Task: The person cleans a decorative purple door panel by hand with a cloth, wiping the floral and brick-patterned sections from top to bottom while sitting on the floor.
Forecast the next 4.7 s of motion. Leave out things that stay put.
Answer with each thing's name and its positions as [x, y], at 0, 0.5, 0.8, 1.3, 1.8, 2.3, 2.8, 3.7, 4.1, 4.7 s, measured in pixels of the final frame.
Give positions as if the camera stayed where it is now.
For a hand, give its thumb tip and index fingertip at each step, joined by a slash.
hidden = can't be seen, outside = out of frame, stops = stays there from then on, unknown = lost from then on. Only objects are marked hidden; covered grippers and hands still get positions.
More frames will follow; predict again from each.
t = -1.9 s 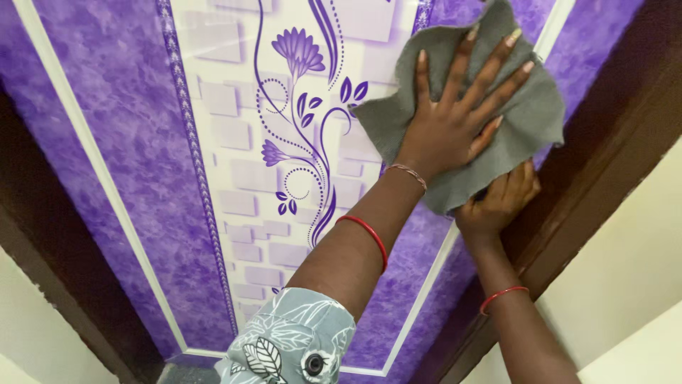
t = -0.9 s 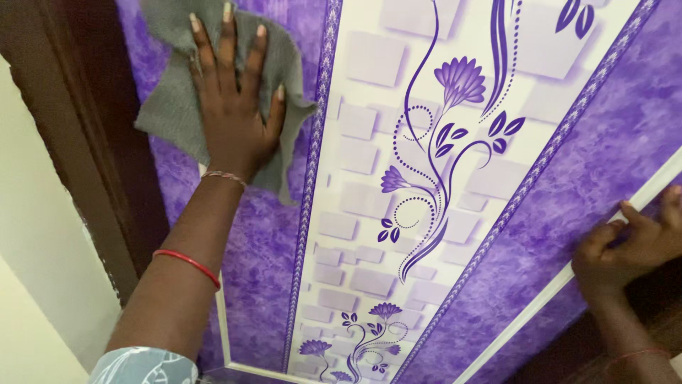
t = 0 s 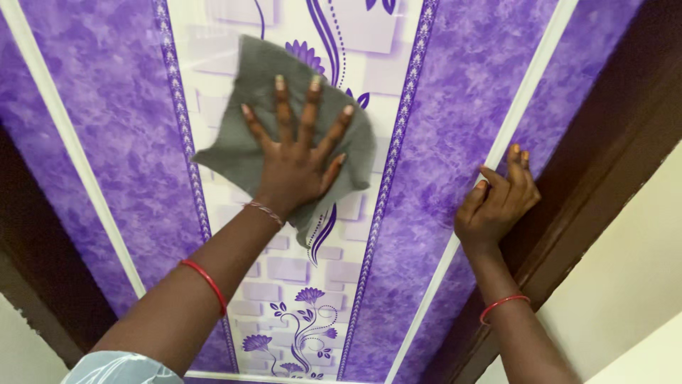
grey cleaning cloth: [290, 130] [458, 150] [421, 194] [342, 195] [149, 138] [120, 198] [285, 196] [216, 101] [126, 158] [387, 129]
left hand: [346, 154]/[350, 109] [493, 167]/[530, 125] [452, 220]/[484, 184] [358, 216]/[394, 199] [192, 147]/[175, 101] [177, 179]/[125, 144] [330, 202]/[327, 159] [260, 96]/[228, 47] [155, 130]/[100, 98] [432, 135]/[436, 83]
right hand: [482, 178]/[486, 165] [486, 186]/[509, 166] [491, 189]/[493, 181] [481, 185]/[478, 180] [484, 177]/[487, 176] [475, 176]/[483, 177] [470, 178]/[477, 179] [469, 181]/[469, 163] stops

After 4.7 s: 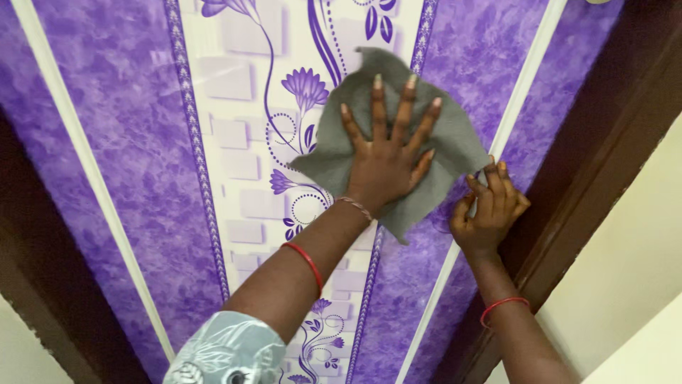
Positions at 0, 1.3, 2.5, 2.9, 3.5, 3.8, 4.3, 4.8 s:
grey cleaning cloth: [389, 144] [127, 120] [432, 80] [478, 111] [419, 163] [337, 159] [167, 238] [276, 277]
left hand: [432, 148]/[434, 100] [176, 101]/[136, 60] [477, 78]/[481, 18] [514, 120]/[547, 65] [445, 182]/[482, 137] [380, 176]/[389, 125] [217, 223]/[179, 184] [311, 292]/[318, 256]
right hand: [472, 195]/[472, 179] [475, 193]/[473, 183] [473, 195]/[474, 190] [464, 196]/[482, 190] [472, 203]/[485, 185] [470, 209]/[471, 196] [422, 286]/[440, 260] [293, 355]/[301, 330]

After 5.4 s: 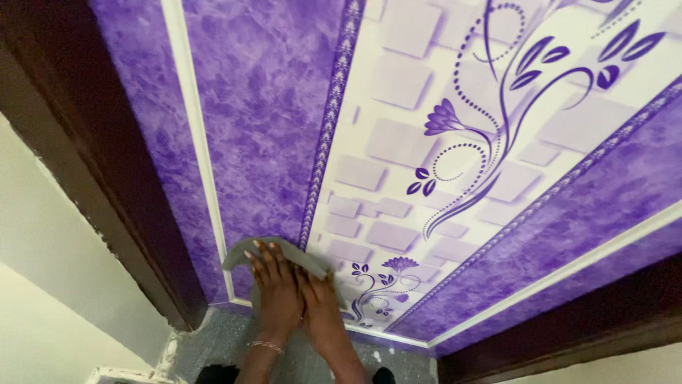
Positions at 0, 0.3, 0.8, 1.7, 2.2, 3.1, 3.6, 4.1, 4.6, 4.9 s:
grey cleaning cloth: [277, 259] [290, 274] [386, 280] [368, 273] [353, 275] [348, 270] [402, 287] [375, 275] [318, 269] [332, 261]
left hand: [299, 270]/[272, 245] [297, 277]/[267, 262] [368, 305]/[375, 281] [357, 298]/[361, 275] [349, 292]/[347, 259] [350, 290]/[343, 263] [380, 315]/[394, 288] [369, 297]/[366, 263] [305, 279]/[297, 256] [326, 279]/[324, 249]
right hand: [307, 303]/[304, 269] [303, 312]/[301, 278] [374, 297]/[397, 280] [369, 293]/[382, 271] [353, 302]/[372, 278] [359, 296]/[369, 269] [399, 300]/[416, 284] [370, 303]/[391, 276] [323, 287]/[326, 265] [350, 285]/[357, 271]

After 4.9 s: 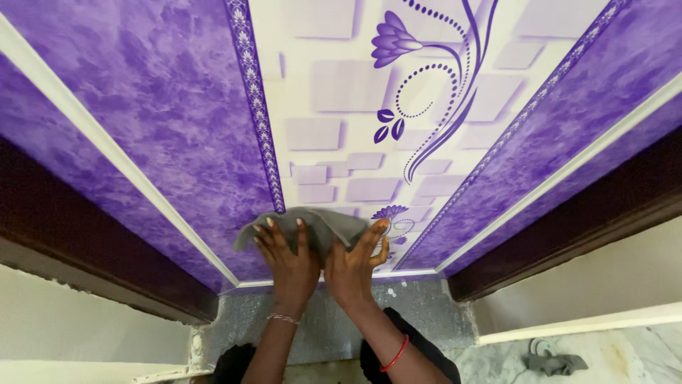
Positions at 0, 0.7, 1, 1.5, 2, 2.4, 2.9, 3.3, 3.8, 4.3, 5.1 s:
grey cleaning cloth: [311, 230] [336, 236] [327, 234] [302, 239] [350, 230] [387, 231] [340, 228] [297, 240] [339, 229] [404, 228] [323, 232]
left hand: [311, 249]/[299, 220] [342, 257]/[339, 226] [319, 250]/[311, 223] [303, 256]/[274, 230] [349, 252]/[345, 227] [365, 253]/[381, 231] [328, 245]/[322, 220] [305, 254]/[275, 238] [337, 248]/[314, 225] [385, 254]/[394, 226] [310, 260]/[307, 233]
right hand: [335, 250]/[339, 235] [364, 249]/[361, 228] [333, 259]/[332, 229] [312, 261]/[302, 231] [358, 250]/[360, 224] [375, 257]/[395, 228] [338, 249]/[341, 223] [299, 262]/[285, 238] [342, 250]/[343, 225] [394, 244]/[411, 220] [317, 251]/[317, 231]

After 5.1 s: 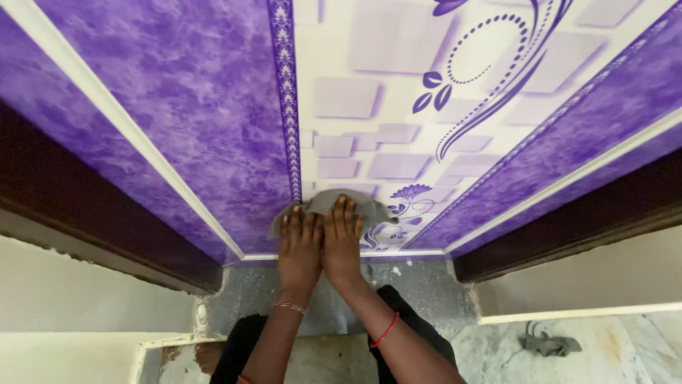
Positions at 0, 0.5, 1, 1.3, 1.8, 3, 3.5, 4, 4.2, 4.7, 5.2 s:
grey cleaning cloth: [332, 211] [301, 216] [378, 212] [408, 214] [397, 215] [303, 215] [394, 217] [367, 214] [341, 214] [301, 224] [369, 215]
left hand: [318, 240]/[316, 212] [301, 248]/[293, 219] [364, 240]/[368, 212] [381, 240]/[396, 215] [373, 240]/[387, 214] [314, 222]/[308, 203] [384, 244]/[394, 216] [355, 244]/[360, 215] [330, 243]/[332, 215] [309, 253]/[296, 223] [355, 244]/[358, 210]
right hand: [327, 232]/[327, 210] [308, 244]/[299, 217] [378, 232]/[391, 209] [396, 233]/[411, 211] [387, 228]/[396, 214] [326, 253]/[320, 217] [395, 242]/[407, 216] [363, 246]/[378, 214] [339, 250]/[348, 215] [320, 260]/[306, 225] [389, 240]/[392, 211]

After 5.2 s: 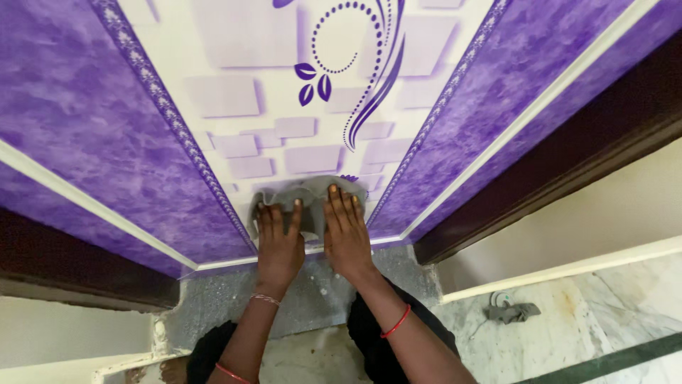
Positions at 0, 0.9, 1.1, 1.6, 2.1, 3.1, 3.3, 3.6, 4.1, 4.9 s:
grey cleaning cloth: [307, 205] [310, 205] [268, 206] [249, 212] [290, 205] [292, 202] [299, 196] [334, 195] [319, 195] [241, 209]
left hand: [299, 236]/[296, 201] [293, 242]/[290, 213] [269, 237]/[242, 211] [254, 219]/[225, 197] [315, 218]/[312, 199] [309, 221]/[309, 198] [312, 224]/[317, 200] [308, 229]/[322, 202] [308, 229]/[306, 200] [250, 213]/[210, 201]
right hand: [330, 227]/[329, 199] [298, 226]/[308, 200] [269, 237]/[272, 204] [268, 238]/[265, 206] [330, 224]/[331, 209] [314, 214]/[330, 186] [318, 213]/[337, 186] [335, 199]/[365, 174] [318, 208]/[342, 176] [280, 234]/[265, 201]

